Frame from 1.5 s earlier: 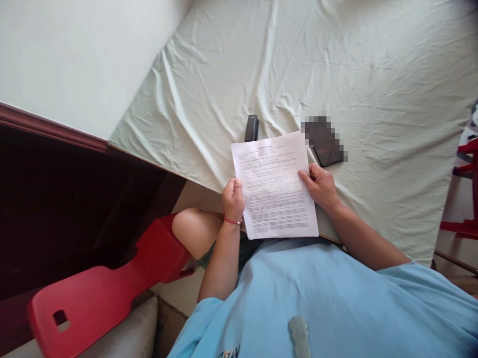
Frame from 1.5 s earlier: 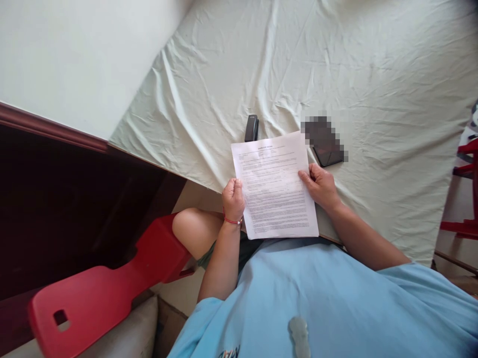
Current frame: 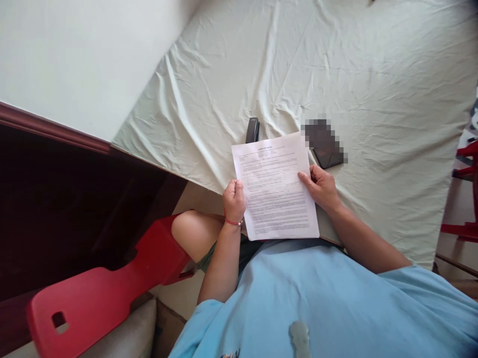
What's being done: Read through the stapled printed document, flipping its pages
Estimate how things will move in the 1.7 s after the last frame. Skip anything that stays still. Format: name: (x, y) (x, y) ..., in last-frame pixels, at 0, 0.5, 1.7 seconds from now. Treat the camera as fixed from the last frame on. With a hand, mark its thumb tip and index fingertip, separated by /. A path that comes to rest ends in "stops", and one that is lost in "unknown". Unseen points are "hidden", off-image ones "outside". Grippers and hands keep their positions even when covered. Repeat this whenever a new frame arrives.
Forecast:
left hand: (239, 180)/(242, 191) (240, 180)/(242, 191) (252, 203)/(248, 210)

